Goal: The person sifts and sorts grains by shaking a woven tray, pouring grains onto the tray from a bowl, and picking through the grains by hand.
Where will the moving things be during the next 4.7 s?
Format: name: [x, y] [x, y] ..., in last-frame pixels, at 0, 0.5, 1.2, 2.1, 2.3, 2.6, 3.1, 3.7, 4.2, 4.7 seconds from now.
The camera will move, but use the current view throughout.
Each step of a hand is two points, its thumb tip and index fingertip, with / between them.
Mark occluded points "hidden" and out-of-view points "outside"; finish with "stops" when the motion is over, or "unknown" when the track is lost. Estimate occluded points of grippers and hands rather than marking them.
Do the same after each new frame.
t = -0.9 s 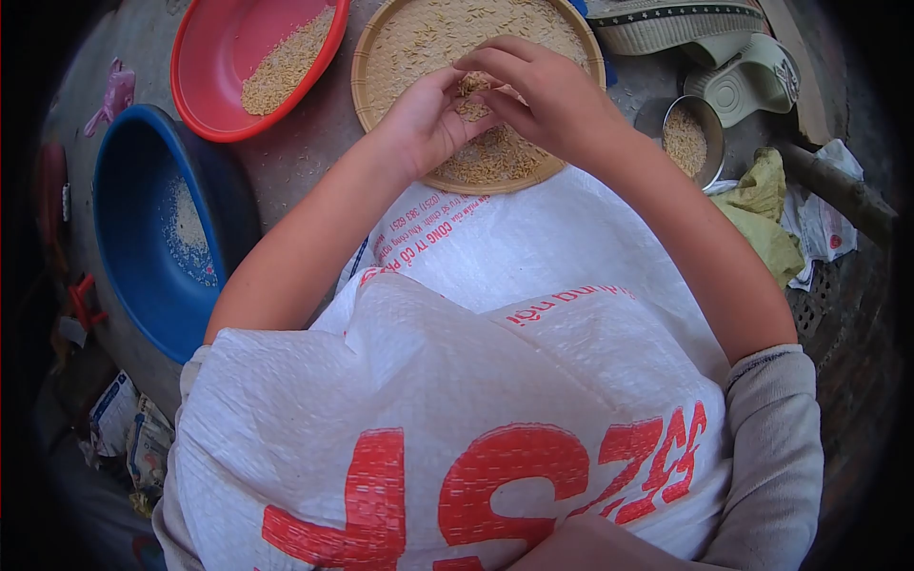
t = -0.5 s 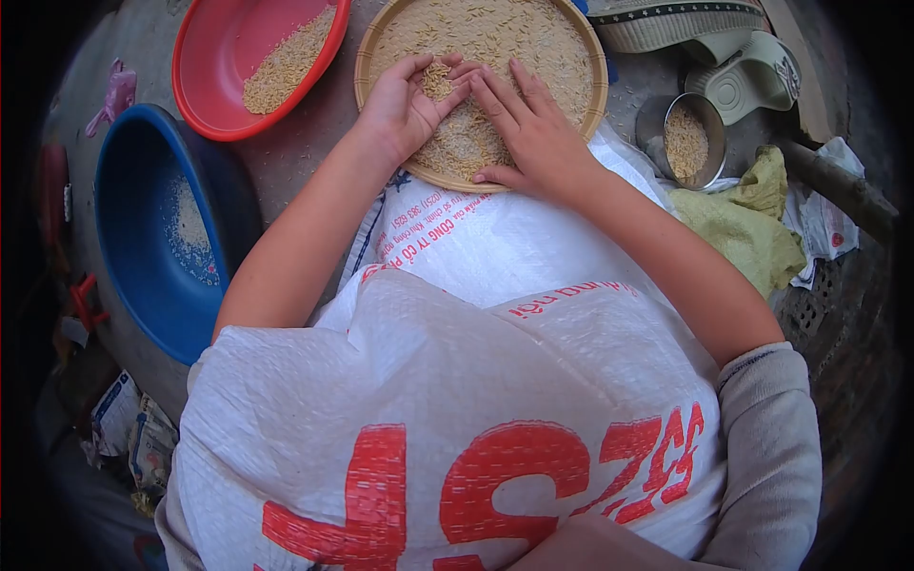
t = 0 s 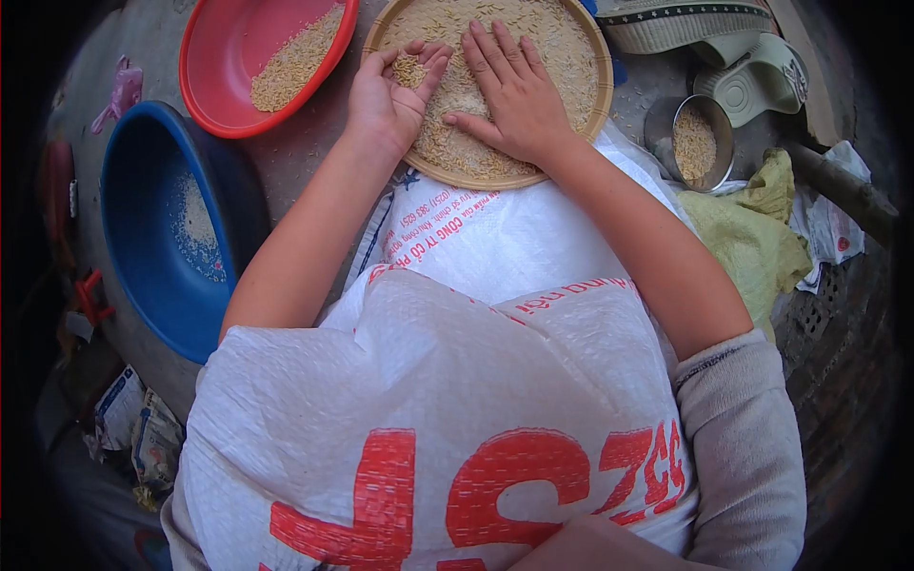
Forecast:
handful of rice grains: [408, 70] [412, 71] [418, 83] [304, 123] hidden hidden hidden hidden hidden hidden
left hand: [395, 50]/[417, 47] [400, 50]/[423, 49] [410, 59]/[438, 58] [277, 52]/[367, 26] unknown
right hand: [451, 116]/[472, 36] [476, 43]/outside [459, 98]/[500, 36] outside/[501, 78] [772, 61]/[519, 160] [810, 56]/[626, 63] [698, 41]/[645, 31] [712, 86]/[705, 99] [686, 97]/[698, 104] [535, 50]/[546, 50]

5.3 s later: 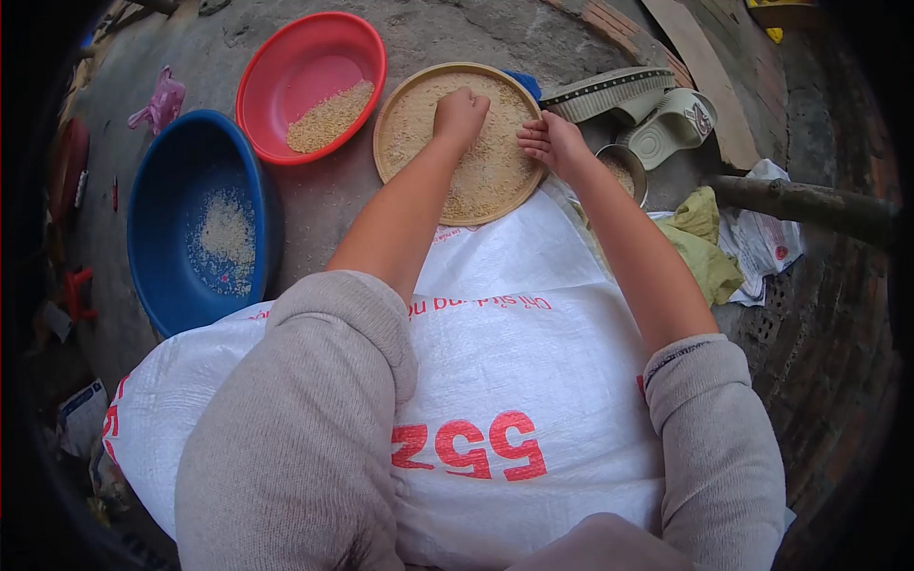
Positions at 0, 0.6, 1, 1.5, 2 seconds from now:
left hand: [484, 103]/[476, 106] [525, 50]/[507, 66] [475, 43]/[473, 60] [471, 134]/[447, 102] [504, 163]/[504, 145]
right hand: [543, 111]/[523, 125] [512, 74]/[486, 73] [505, 103]/[506, 107] [534, 119]/[538, 125] [520, 127]/[521, 133]

